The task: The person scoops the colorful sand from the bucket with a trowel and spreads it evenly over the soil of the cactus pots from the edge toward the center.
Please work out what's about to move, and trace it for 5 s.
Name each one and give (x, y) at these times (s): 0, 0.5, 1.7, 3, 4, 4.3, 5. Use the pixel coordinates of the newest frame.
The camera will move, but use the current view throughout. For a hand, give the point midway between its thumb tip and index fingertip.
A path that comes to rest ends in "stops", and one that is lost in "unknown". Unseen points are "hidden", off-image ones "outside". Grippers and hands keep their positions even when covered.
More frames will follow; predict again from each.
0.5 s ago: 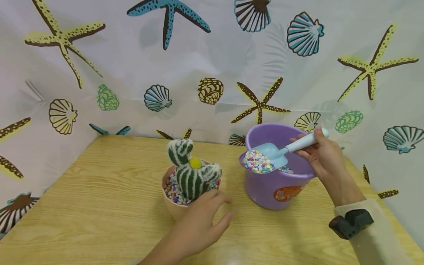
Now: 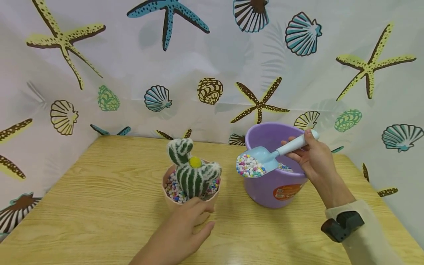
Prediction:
light blue plastic trowel: (274, 154) (267, 156) (260, 153) (255, 152) (244, 152) stops
left hand: (205, 208) (179, 199) (176, 177) stops
right hand: (283, 131) (278, 131) (270, 130) (265, 129) (252, 128) (250, 128) (241, 124)

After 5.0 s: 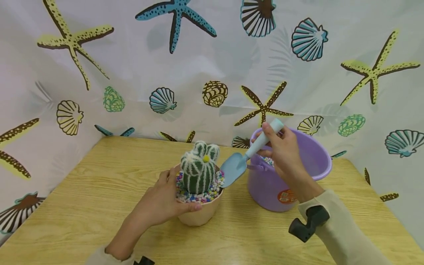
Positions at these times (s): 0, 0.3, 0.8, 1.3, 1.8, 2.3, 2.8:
light blue plastic trowel: (247, 156) (249, 152) (242, 159) (243, 159) (255, 152) (292, 139) (305, 152)
right hand: (247, 127) (248, 122) (242, 128) (241, 129) (259, 125) (300, 116) (303, 129)

